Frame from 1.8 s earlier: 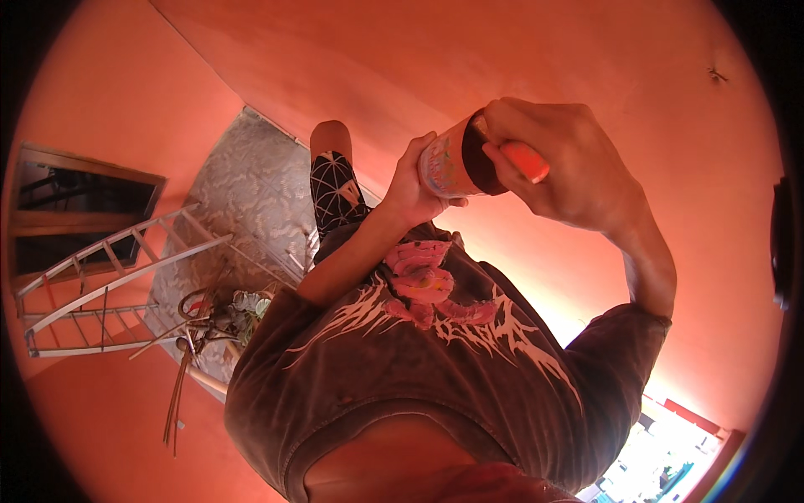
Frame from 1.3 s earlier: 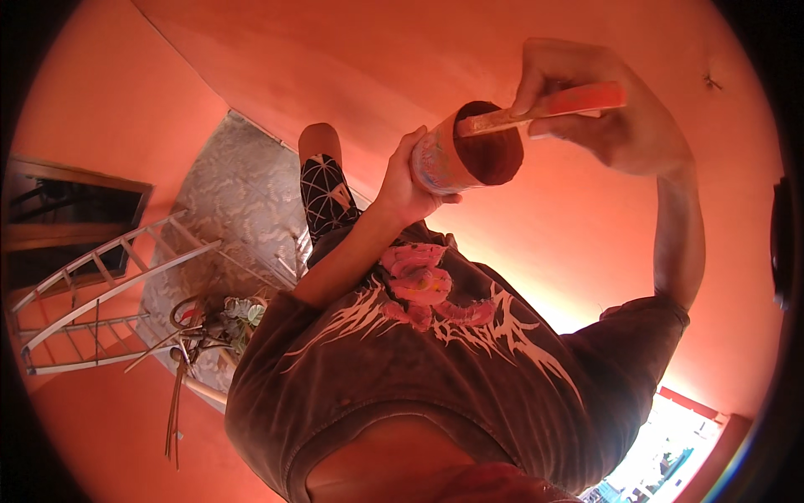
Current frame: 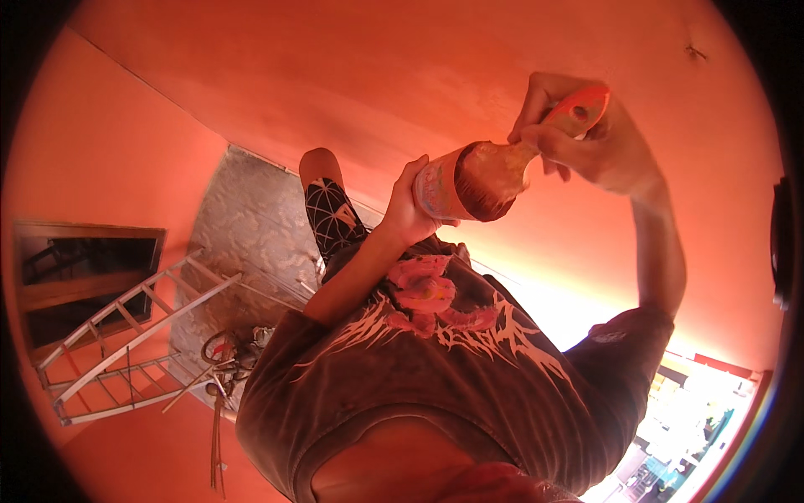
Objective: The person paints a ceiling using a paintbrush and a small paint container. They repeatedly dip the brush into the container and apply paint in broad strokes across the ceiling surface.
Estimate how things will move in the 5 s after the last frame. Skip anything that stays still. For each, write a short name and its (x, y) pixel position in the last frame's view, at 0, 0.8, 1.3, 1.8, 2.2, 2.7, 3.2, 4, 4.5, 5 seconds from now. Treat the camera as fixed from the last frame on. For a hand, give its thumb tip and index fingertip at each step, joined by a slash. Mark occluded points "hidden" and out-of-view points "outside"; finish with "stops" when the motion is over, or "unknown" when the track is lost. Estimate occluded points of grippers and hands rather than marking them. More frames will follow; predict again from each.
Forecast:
small orange paint container: (457, 184) (453, 236) (447, 240) (451, 222) (439, 221) (429, 206) (418, 214) (386, 195) (350, 183) (340, 179)
wide paintbrush with orange-tipped handle: (528, 150) (533, 252) (506, 264) (506, 241) (491, 232) (465, 224) (457, 237) (522, 244) (468, 229) (503, 221)
left hand: (421, 154)/(459, 158) (441, 203)/(471, 220) (449, 206)/(468, 227) (439, 194)/(470, 207) (431, 198)/(465, 209) (427, 187)/(452, 206) (424, 192)/(446, 214) (384, 183)/(409, 201) (352, 179)/(379, 186) (342, 175)/(371, 182)
right hand: (531, 133)/(530, 145) (564, 256)/(551, 261) (540, 278)/(538, 276) (547, 244)/(541, 242) (530, 232)/(527, 235) (493, 232)/(491, 227) (478, 250)/(474, 240) (524, 260)/(528, 247) (460, 224)/(475, 216) (498, 216)/(509, 215)

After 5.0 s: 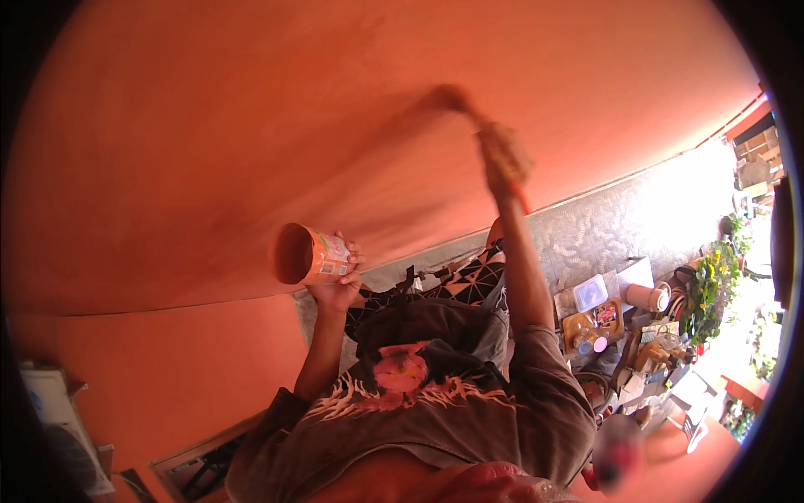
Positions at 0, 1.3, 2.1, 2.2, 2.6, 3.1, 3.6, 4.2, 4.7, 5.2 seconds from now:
wide paintbrush with orange-tipped handle: (489, 136) (391, 210) (420, 178) (525, 126) (461, 148) (650, 116) (540, 82) (440, 100) (355, 175) (474, 61)
left hand: (310, 251)/(337, 233) (302, 262)/(325, 237) (301, 264)/(322, 238) (305, 264)/(326, 238) (305, 262)/(327, 238) (311, 261)/(331, 239) (308, 259)/(332, 236) (307, 257)/(336, 234) (307, 257)/(338, 236) (315, 258)/(342, 236)
right hand: (481, 138)/(486, 123) (398, 207)/(388, 191) (415, 186)/(406, 169) (514, 130)/(515, 110) (449, 144)/(449, 127) (638, 89)/(660, 83) (528, 82)/(524, 62) (448, 94)/(437, 75) (357, 174)/(335, 146) (465, 59)/(468, 29)

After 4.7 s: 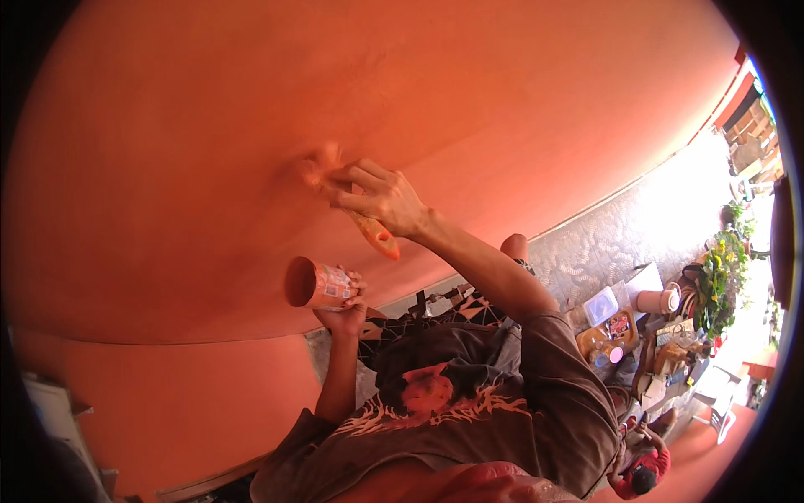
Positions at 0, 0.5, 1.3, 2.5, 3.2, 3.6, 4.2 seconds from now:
wide paintbrush with orange-tipped handle: (352, 204) (445, 93) (332, 210) (414, 198) (547, 142) (543, 144) (479, 147)
left hand: (313, 287)/(341, 266) (320, 287)/(345, 265) (319, 286)/(345, 265) (315, 299)/(334, 275) (316, 281)/(338, 260) (313, 278)/(340, 258) (324, 273)/(345, 256)
right hand: (353, 203)/(332, 179) (438, 92)/(436, 65) (335, 221)/(318, 200) (410, 198)/(410, 182) (535, 136)/(539, 129) (544, 147)/(538, 138) (473, 155)/(467, 139)

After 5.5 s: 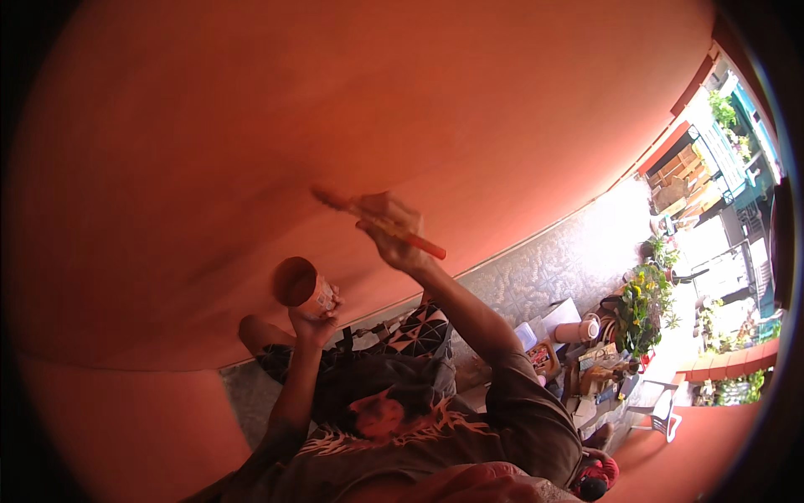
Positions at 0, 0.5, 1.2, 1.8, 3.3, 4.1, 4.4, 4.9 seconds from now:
small orange paint container: (303, 288) (333, 280) (333, 296) (330, 296) (347, 284) (355, 283) (361, 282) (356, 267)
wide paintbrush with orange-tipped handle: (374, 220) (353, 232) (313, 279) (312, 289) (316, 265) (339, 270) (337, 271) (330, 241)
left hand: (295, 290)/(322, 276) (309, 280)/(341, 269) (302, 292)/(329, 274) (298, 294)/(323, 276) (314, 284)/(341, 269) (319, 279)/(345, 269) (325, 275)/(353, 266) (323, 267)/(350, 257)
right hand: (358, 224)/(355, 211) (345, 240)/(350, 219) (304, 294)/(307, 286) (311, 304)/(308, 290) (313, 272)/(299, 261) (348, 276)/(339, 274) (339, 270)/(332, 261) (322, 251)/(326, 240)

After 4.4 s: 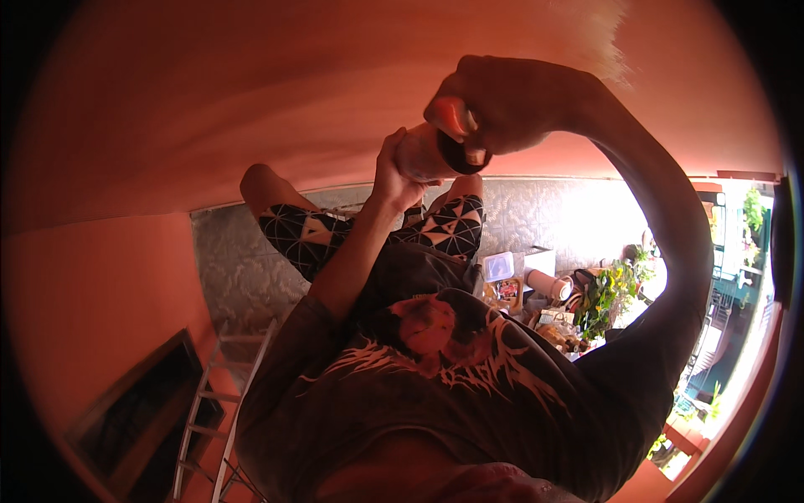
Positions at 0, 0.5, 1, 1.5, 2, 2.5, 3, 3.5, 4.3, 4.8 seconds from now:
small orange paint container: (438, 151) (440, 131) (424, 121) (433, 100) (425, 97) (379, 97) (358, 108) (356, 110) (350, 105) (351, 104)
wide paintbrush with orange-tipped handle: (462, 130) (472, 86) (541, 79) (522, 104) (630, 99) (684, 101) (572, 39) (652, 91) (582, 92) (629, 122)
left hand: (395, 126)/(434, 128) (397, 115)/(435, 117) (394, 108)/(434, 108) (411, 92)/(451, 101) (410, 94)/(449, 101) (372, 96)/(414, 97) (349, 113)/(387, 111) (355, 112)/(391, 109) (352, 109)/(390, 106) (353, 105)/(392, 104)
right hand: (466, 129)/(462, 114) (454, 95)/(464, 84) (529, 71)/(538, 70) (549, 114)/(537, 104) (636, 115)/(632, 99) (686, 101)/(684, 95) (580, 40)/(577, 19) (655, 101)/(658, 94) (602, 98)/(587, 73) (630, 118)/(627, 118)

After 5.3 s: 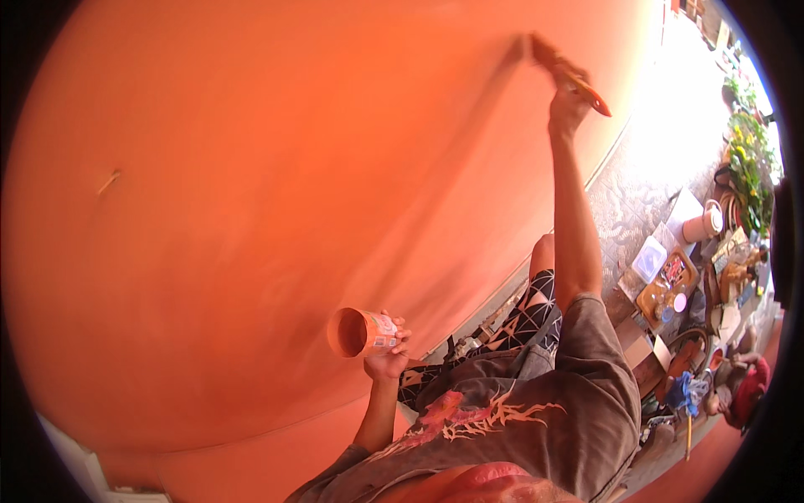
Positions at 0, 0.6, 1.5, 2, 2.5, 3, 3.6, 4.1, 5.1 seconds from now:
small orange paint container: (362, 332) (371, 327) (378, 332) (380, 332) (382, 330) (379, 330) (365, 336) stops
wide paintbrush with orange-tipped handle: (567, 74) (410, 162) (499, 57) (313, 265) (340, 222) (523, 9) (499, 12) (373, 179) outside
right hand: (549, 69)/(551, 67) (417, 166)/(408, 156) (464, 49)/(465, 35) (319, 265)/(311, 255) (340, 208)/(335, 200) (497, 2)/outside (490, 6)/(496, 0) (368, 172)/(360, 166) outside

